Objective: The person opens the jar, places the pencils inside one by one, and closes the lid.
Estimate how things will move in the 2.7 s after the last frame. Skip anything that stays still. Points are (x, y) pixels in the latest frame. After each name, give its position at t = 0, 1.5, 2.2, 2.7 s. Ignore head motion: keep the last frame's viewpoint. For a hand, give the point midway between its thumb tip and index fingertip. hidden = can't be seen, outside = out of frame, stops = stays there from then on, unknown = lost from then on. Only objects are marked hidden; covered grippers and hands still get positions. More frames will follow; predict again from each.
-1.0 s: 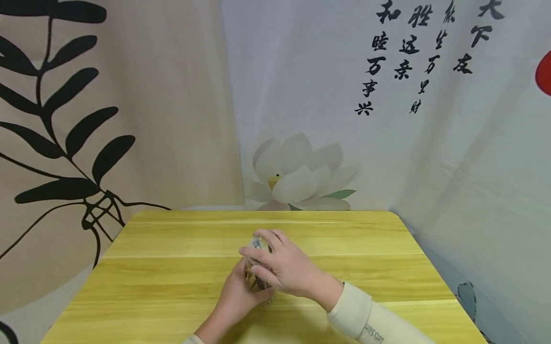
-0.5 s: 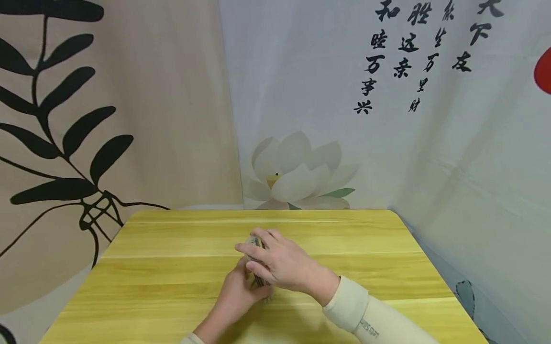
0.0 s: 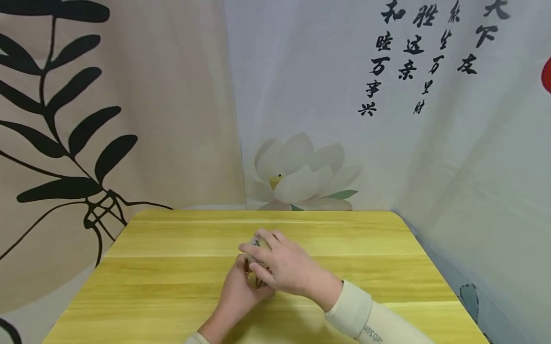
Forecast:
right hand: (240, 256) (241, 253) (245, 242) (258, 257)

